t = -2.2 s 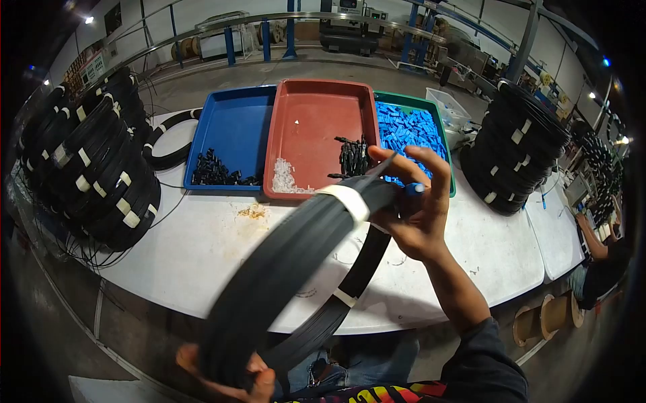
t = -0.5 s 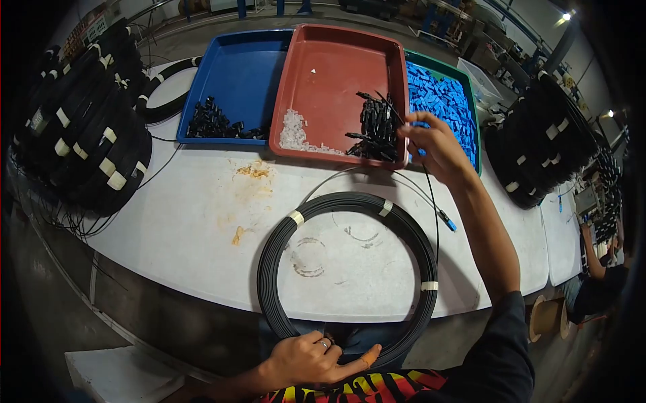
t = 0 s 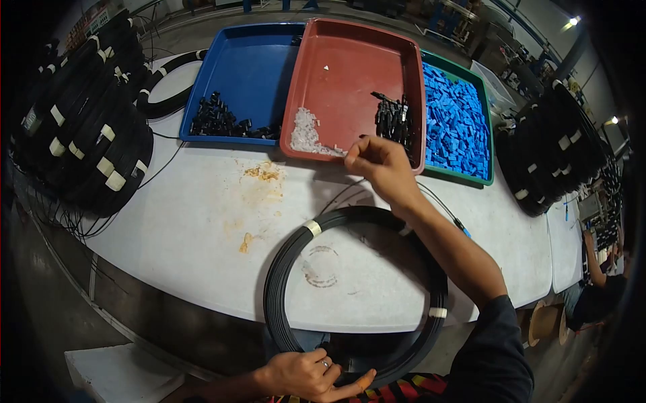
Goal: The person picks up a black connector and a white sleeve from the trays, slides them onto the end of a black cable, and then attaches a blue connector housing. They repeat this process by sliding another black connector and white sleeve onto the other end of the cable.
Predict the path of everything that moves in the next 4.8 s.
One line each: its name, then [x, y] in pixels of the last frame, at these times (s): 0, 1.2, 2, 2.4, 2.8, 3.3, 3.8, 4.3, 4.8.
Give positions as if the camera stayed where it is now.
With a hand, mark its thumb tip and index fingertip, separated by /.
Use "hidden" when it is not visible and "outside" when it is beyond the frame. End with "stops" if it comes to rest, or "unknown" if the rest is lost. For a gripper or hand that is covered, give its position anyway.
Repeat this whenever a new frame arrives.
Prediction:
coiled black cable with tape bands: [355, 297] [342, 283] [339, 279] [355, 282] [360, 291] [354, 290] stops
left hand: [343, 369]/[373, 373] [236, 124]/[249, 117] [246, 130]/[258, 121] [251, 124]/[253, 117] [377, 175]/[383, 165] [349, 186]/[359, 179] [193, 113]/[205, 106] [215, 105]/[225, 99] [209, 102]/[211, 97]
right hand: [347, 160]/[348, 161] [340, 198]/[345, 197] [338, 197]/[344, 196] [372, 194]/[376, 190] [408, 189]/[412, 191] [398, 198]/[403, 195] [391, 201]/[397, 201] stops

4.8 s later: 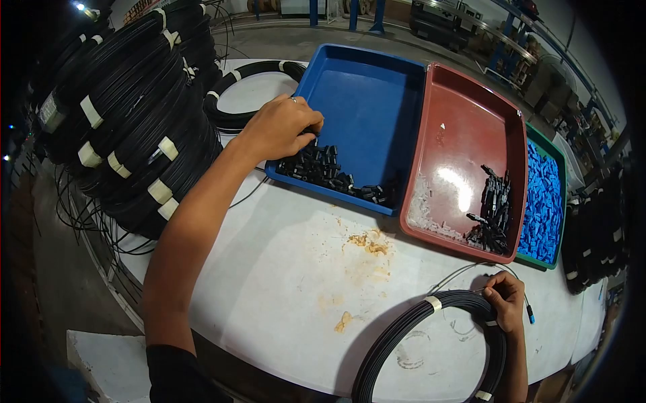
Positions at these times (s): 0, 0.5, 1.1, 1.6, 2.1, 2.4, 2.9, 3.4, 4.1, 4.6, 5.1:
coiled black cable with tape bands: [430, 365] [428, 366] [438, 372] [456, 371] [453, 371] [454, 371] [456, 370] stops
short black connector boot: [311, 130] [327, 152] [482, 263] [483, 279] [486, 284] [487, 289] [487, 289] [490, 288] hidden hidden hidden
left hand: [309, 137]/[313, 131] [335, 156]/[339, 149] [479, 266]/[482, 256] [476, 283]/[481, 275] [478, 289]/[486, 282] [479, 294]/[487, 287] [479, 290]/[485, 285] [479, 288]/[484, 286] [479, 295]/[483, 294] [476, 266]/[481, 256] [484, 239]/[483, 230]
right hand: [483, 290]/[488, 290] [483, 285]/[486, 286] [503, 278]/[502, 282] [501, 290]/[504, 291] [497, 290]/[501, 288] [494, 293]/[499, 290] [492, 293]/[501, 287] [489, 294]/[497, 285] [487, 301]/[492, 290] stops

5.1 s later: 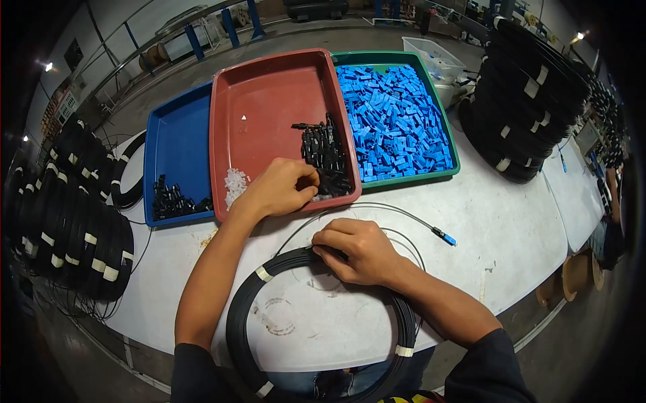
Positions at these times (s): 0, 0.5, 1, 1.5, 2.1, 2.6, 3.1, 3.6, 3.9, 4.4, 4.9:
coiled black cable with tape bands: [320, 328] [315, 318] [318, 319] [319, 319] [318, 322] [321, 333] [313, 339] stops
long black connector body: hidden hidden hidden [306, 181] [302, 163] [313, 219] [304, 238] [297, 239] [298, 237] [301, 239] hidden
left hand: [308, 191]/[310, 182] [326, 181]/[335, 168] [315, 187]/[329, 183] [299, 194]/[309, 181] [307, 171]/[319, 157] [305, 228]/[319, 210] [301, 247]/[311, 226] [299, 250]/[306, 228] [299, 248]/[296, 229] [293, 246]/[293, 228] [297, 253]/[303, 241]
right hand: [321, 253]/[319, 243] [322, 249]/[319, 241] [323, 251]/[319, 241] [324, 251]/[322, 242] [324, 251]/[320, 242] [328, 237]/[325, 228] [324, 255]/[319, 248] [325, 250]/[316, 242] [329, 248]/[317, 240] stops

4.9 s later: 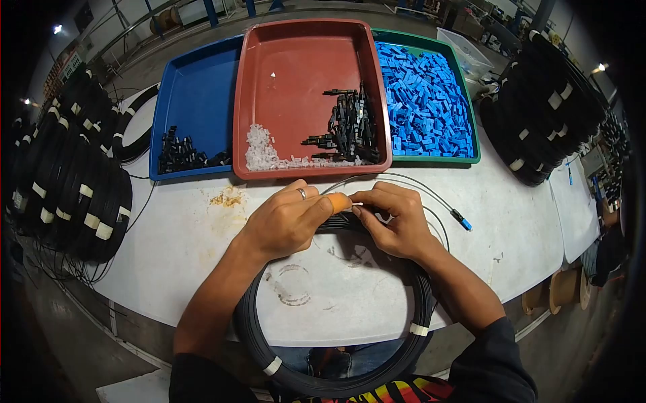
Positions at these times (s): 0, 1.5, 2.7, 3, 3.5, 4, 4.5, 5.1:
short black connector boot: hidden [349, 202] [348, 216] [348, 217] [350, 218] [351, 215] stops
long black connector body: hidden [320, 203] [328, 214] [329, 220] [335, 220] hidden hidden [339, 215]
left hand: [324, 216]/[337, 203] [328, 209]/[327, 202] [338, 220]/[333, 214] [335, 226]/[333, 222] [339, 223]/[334, 218] [339, 226]/[340, 220] [337, 226]/[339, 219] [335, 223]/[332, 220]

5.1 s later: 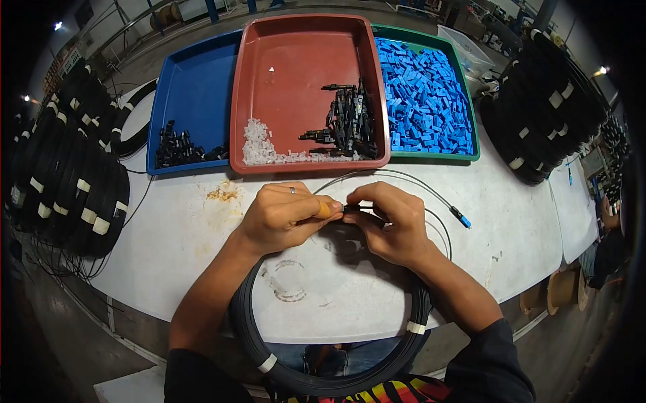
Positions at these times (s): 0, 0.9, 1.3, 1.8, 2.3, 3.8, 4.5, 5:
coiled black cable with tape bands: [329, 305] [331, 305] [331, 304] [330, 305] [334, 305] [325, 280] stops
long black connector body: [336, 210] [330, 201] [323, 205] [323, 204] [330, 214] [337, 213] stops
left hand: [332, 218]/[329, 215] [326, 207]/[325, 172] [324, 209]/[325, 177] [324, 210]/[324, 176] [281, 172]/[284, 157] [331, 152]/[339, 154] [332, 152]/[338, 154] [265, 151]/[268, 148]
right hand: [351, 213]/[350, 204] [357, 212]/[351, 193] [358, 225]/[333, 202] [359, 222]/[333, 201] [358, 219]/[346, 205] stops

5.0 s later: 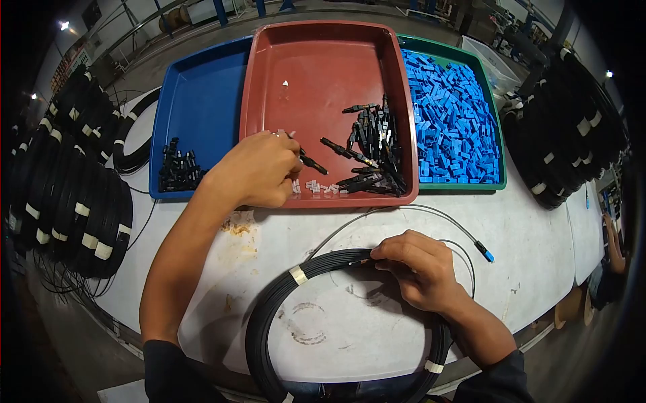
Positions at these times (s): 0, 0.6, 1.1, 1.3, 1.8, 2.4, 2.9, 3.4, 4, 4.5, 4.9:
coiled black cable with tape bands: [347, 333] [350, 333] [352, 332] [350, 333] [350, 333] [349, 334] [347, 333] [346, 331] [335, 331] [343, 338] [355, 354]
long black connector body: [361, 262] [361, 263] [362, 263] [362, 263] [362, 263] [362, 264] [364, 263] [363, 263] [366, 263] [366, 257] [386, 245]
small translucent white sleeve: hidden hidden hidden hidden hidden hidden hidden hidden hidden [306, 149] [342, 224]
left hand: [280, 182]/[284, 177] [341, 152]/[359, 145] [333, 185]/[329, 172] [344, 152]/[346, 145] [365, 194]/[378, 188] [390, 153]/[398, 136] [317, 192]/[327, 189] [275, 165]/[285, 161] [267, 165]/[274, 164] [301, 158]/[304, 139] [343, 230]/[335, 210]
right hand: [387, 267]/[376, 254] [387, 268]/[377, 254] [388, 270]/[377, 255] [388, 270]/[377, 256] [388, 270]/[377, 256] [387, 269]/[377, 255] [385, 267]/[376, 255] [387, 268]/[377, 254] [387, 263]/[377, 254] [387, 262]/[382, 252] [395, 250]/[395, 239]

